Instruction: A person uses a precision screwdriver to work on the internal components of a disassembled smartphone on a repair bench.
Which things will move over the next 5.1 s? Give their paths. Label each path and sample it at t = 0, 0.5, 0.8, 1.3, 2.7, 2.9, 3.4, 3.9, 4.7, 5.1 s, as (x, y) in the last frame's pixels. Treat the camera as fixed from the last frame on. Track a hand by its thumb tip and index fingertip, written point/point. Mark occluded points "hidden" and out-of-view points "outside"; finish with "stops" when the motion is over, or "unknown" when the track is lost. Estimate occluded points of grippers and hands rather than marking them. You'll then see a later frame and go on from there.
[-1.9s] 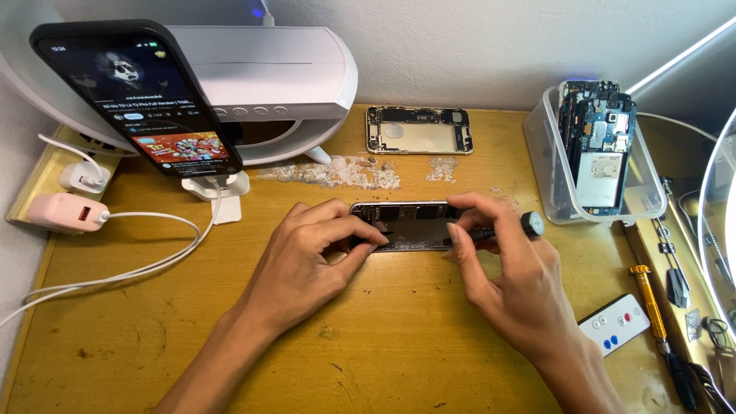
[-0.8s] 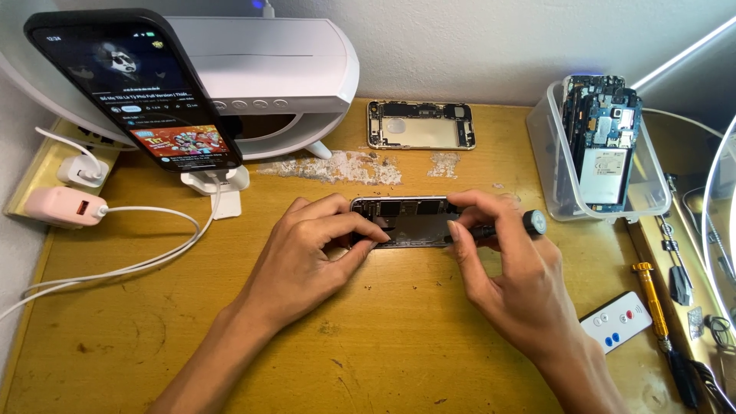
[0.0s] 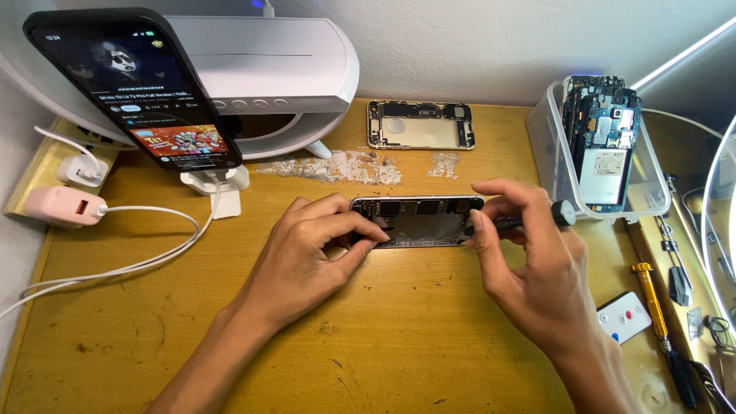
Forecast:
black precision screwdriver: (512, 223) (519, 225) (524, 225) (519, 224) (514, 285) (510, 288) (512, 287) (491, 248) (465, 238) (464, 238)
left hand: (370, 242)/(384, 240) (371, 243)/(383, 236) (373, 244)/(381, 238) (373, 244)/(378, 247) (367, 241)/(376, 246) (368, 242)/(375, 247) (367, 242)/(376, 247) (370, 247)/(386, 237) (389, 254)/(380, 245) (385, 254)/(381, 246)
right hand: (475, 221)/(481, 188) (480, 223)/(538, 172) (477, 224)/(543, 176) (476, 221)/(527, 182) (475, 281)/(545, 257) (473, 284)/(544, 259) (478, 280)/(544, 258) (465, 236)/(526, 217) (439, 233)/(493, 223) (439, 232)/(493, 222)

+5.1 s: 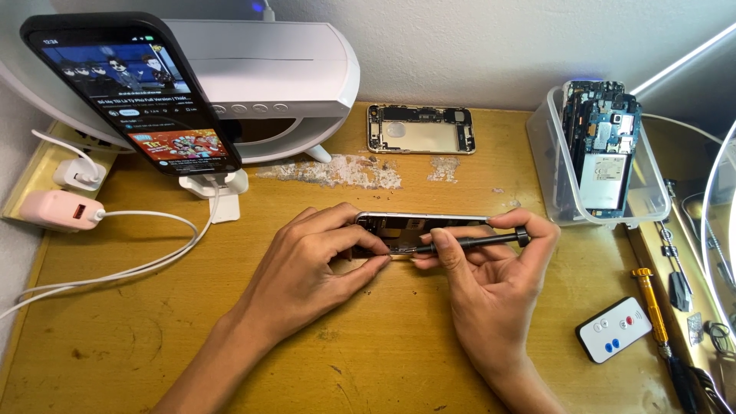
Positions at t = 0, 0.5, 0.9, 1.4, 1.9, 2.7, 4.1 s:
black precision screwdriver: (466, 243) (465, 245) (464, 246) (465, 246) (464, 247) (513, 248) (495, 231)
right hand: (440, 237)/(494, 227) (440, 239)/(495, 231) (438, 242)/(493, 232) (439, 240)/(493, 233) (436, 242)/(492, 232) (479, 240)/(544, 222) (494, 209)/(492, 180)

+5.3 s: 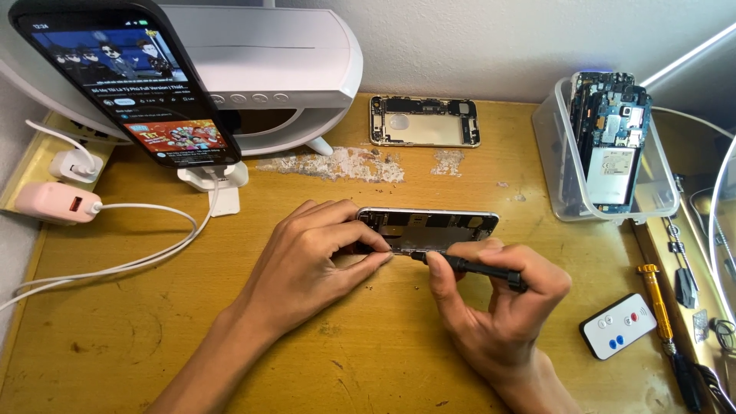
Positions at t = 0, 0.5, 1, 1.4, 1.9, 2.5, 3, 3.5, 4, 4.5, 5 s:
black precision screwdriver: (462, 265) (454, 262) (453, 262) (457, 261) (512, 247) (512, 244) (512, 244) (504, 221) (479, 226) (470, 235) (468, 234)
right hand: (433, 264)/(494, 261) (425, 263)/(481, 258) (425, 263)/(482, 258) (430, 261)/(487, 255) (482, 231)/(534, 233) (484, 228)/(536, 230) (487, 228)/(535, 230) (486, 221)/(488, 194) (483, 194)/(477, 179) (476, 201)/(471, 171) (469, 202)/(469, 185)

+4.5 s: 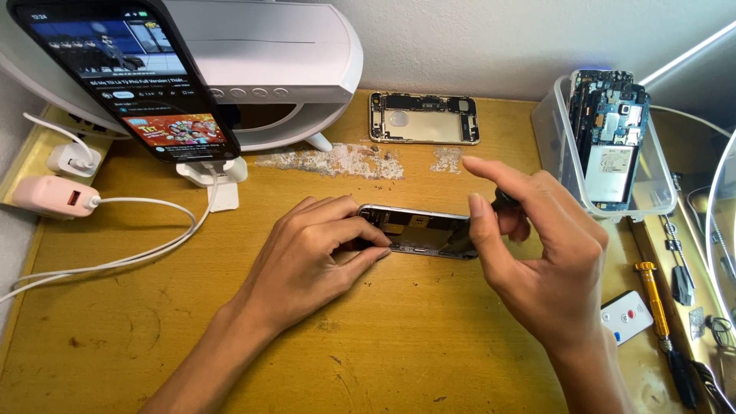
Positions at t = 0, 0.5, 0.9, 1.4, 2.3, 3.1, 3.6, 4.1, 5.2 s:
black precision screwdriver: (469, 230) (468, 230) (475, 225) (470, 229) (485, 244) (463, 239) stops
right hand: (475, 197)/(471, 166) (469, 198)/(469, 180) (493, 193)/(476, 174) (476, 193)/(469, 177) (466, 228)/(483, 211) (440, 229)/(487, 227) (444, 223)/(491, 221) (445, 223)/(492, 220) (444, 226)/(487, 225)

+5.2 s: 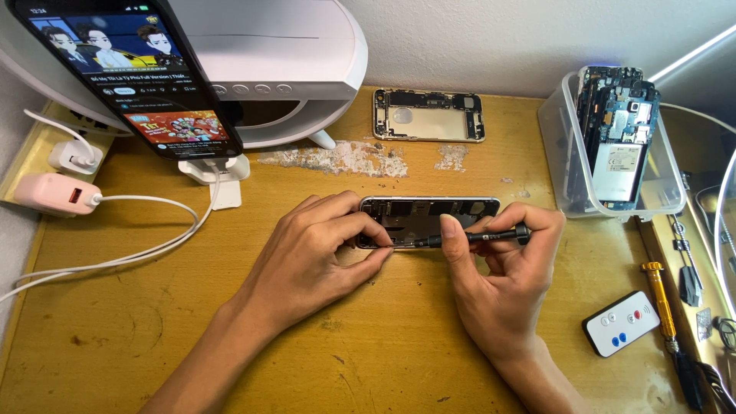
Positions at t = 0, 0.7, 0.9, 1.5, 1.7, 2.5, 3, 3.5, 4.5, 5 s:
black precision screwdriver: (469, 237) (472, 236) (471, 236) (470, 236) (470, 237) (516, 231) (511, 230) (507, 228) (456, 216) (463, 216)
right hand: (449, 225)/(493, 225) (452, 225)/(498, 226) (450, 224)/(496, 224) (449, 226)/(496, 225) (449, 226)/(494, 225) (498, 208)/(533, 219) (494, 207)/(527, 215) (487, 207)/(525, 214) (457, 185)/(439, 164) (457, 182)/(451, 170)

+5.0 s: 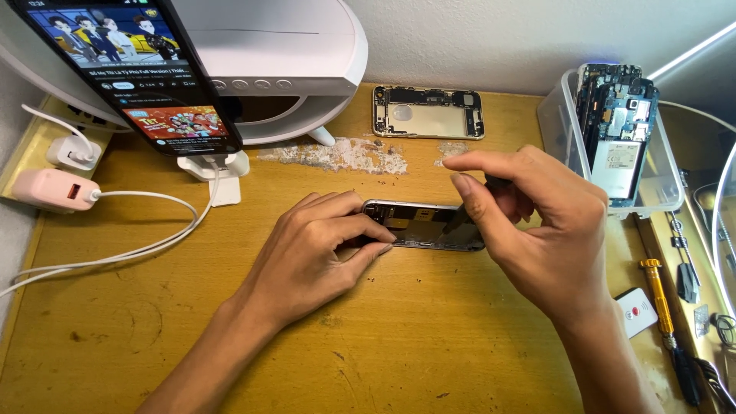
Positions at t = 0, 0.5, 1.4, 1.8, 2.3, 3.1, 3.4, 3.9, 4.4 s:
black precision screwdriver: (463, 213) (489, 208) (466, 218) (462, 219) (462, 220) (484, 216) (485, 215) (478, 216) (440, 213)
right hand: (458, 179)/(452, 167) (469, 194)/(495, 168) (444, 205)/(485, 184) (439, 209)/(479, 189) (439, 208)/(478, 188) (461, 199)/(494, 184) (467, 195)/(495, 184) (458, 198)/(483, 187) (449, 187)/(438, 155)

